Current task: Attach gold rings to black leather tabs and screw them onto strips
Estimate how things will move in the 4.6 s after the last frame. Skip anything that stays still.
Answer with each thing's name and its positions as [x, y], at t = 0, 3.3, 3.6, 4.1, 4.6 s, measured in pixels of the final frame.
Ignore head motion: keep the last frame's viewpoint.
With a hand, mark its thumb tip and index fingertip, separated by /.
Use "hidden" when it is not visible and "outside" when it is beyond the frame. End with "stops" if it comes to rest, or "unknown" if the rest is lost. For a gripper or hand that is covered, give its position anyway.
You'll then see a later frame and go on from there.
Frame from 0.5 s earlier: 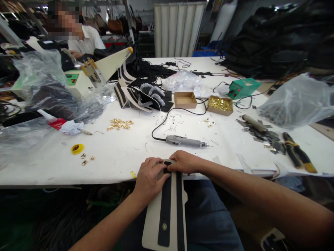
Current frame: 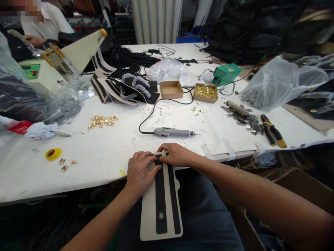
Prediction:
black and beige striped panel with wrapped handle: [161, 197] hidden hidden hidden [164, 173]
right hand: [162, 159]/[159, 155] [236, 129]/[233, 130] [235, 129]/[232, 127] [232, 124]/[230, 127] [212, 121]/[210, 123]

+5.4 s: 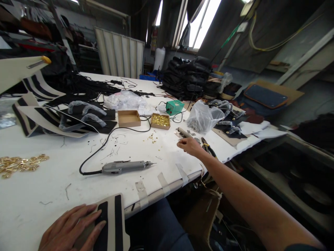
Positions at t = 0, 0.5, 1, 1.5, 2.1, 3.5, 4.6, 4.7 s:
black and beige striped panel with wrapped handle: [107, 230] [107, 231] [107, 232] [106, 237] outside outside outside outside
right hand: [179, 146]/[178, 148] [183, 156]/[182, 155] [163, 149]/[162, 151] [160, 149]/[161, 150] [160, 155]/[160, 155] [97, 213]/[96, 218] [98, 214]/[101, 215] [97, 212]/[100, 213]

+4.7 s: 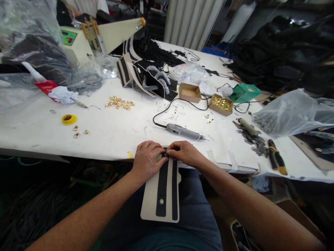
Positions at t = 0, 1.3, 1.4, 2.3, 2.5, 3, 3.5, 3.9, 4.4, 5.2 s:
black and beige striped panel with wrapped handle: [162, 186] [162, 187] [162, 187] [162, 187] [162, 186] [162, 186] [164, 183] [167, 186] [165, 179] [173, 190]
gray corded electric screwdriver: [184, 132] [192, 128] [190, 128] [186, 133] [184, 131] [182, 130] [182, 111] [196, 136] stops
left hand: [166, 158]/[165, 152] [166, 157]/[164, 152] [166, 157]/[164, 152] [166, 155]/[164, 152] [166, 156]/[164, 152] [166, 157]/[164, 152] [166, 158]/[166, 153] [167, 159]/[167, 153] [165, 173]/[164, 164] [164, 171]/[168, 166]
right hand: [169, 151]/[168, 154] [169, 133]/[173, 138] [168, 133]/[172, 138] [162, 138]/[168, 141] [162, 137]/[168, 141] [163, 135]/[169, 143] [175, 123]/[178, 125] [193, 148]/[194, 147] [160, 203]/[155, 194] [174, 177]/[174, 178]

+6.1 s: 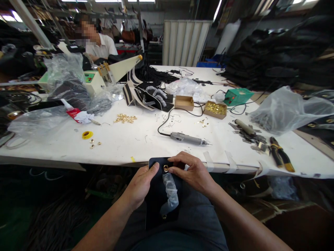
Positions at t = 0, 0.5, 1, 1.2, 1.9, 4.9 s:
black and beige striped panel with wrapped handle: [164, 192] [170, 179] [160, 168] [158, 164] [154, 160] hidden
left hand: [160, 163]/[168, 165] [157, 156]/[164, 157] [159, 169]/[164, 170] [161, 171]/[159, 183] [159, 168]/[156, 183] unknown
right hand: [168, 169]/[168, 161] [177, 166]/[176, 173] [172, 186]/[171, 181] [167, 186]/[167, 183] [166, 181]/[169, 180] [154, 99]/[156, 95]

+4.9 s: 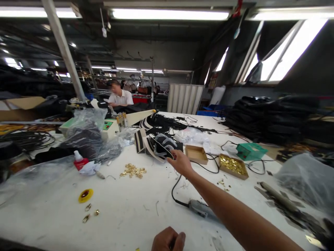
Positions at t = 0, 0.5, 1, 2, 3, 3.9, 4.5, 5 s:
black and beige striped panel with wrapped handle: [168, 146] [170, 148] outside outside outside outside outside outside
gold ring fitting: [97, 212] [97, 212] [97, 212] hidden outside outside outside outside
right hand: [168, 159]/[170, 153] [178, 150]/[177, 156] outside [93, 214]/[90, 216] outside outside outside outside

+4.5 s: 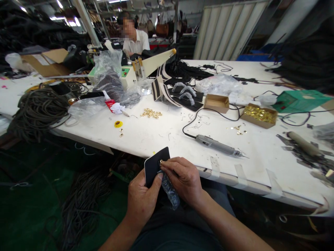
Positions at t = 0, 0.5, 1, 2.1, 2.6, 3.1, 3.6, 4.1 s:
black and beige striped panel with wrapped handle: [163, 178] [165, 172] [176, 179] [174, 172] [175, 174] [174, 175] [175, 173] [180, 164]
left hand: [161, 174]/[160, 166] [165, 179]/[163, 164] [168, 180]/[168, 160] [178, 151]/[176, 148] [176, 150]/[178, 141] [175, 150]/[178, 146] [178, 152]/[180, 149] [178, 153]/[179, 150]
right hand: [164, 167]/[160, 164] [158, 178]/[160, 161] [172, 163]/[172, 168] [181, 152]/[188, 156] [182, 150]/[185, 153] [181, 151]/[185, 152] [182, 152]/[185, 153] [246, 145]/[243, 147]

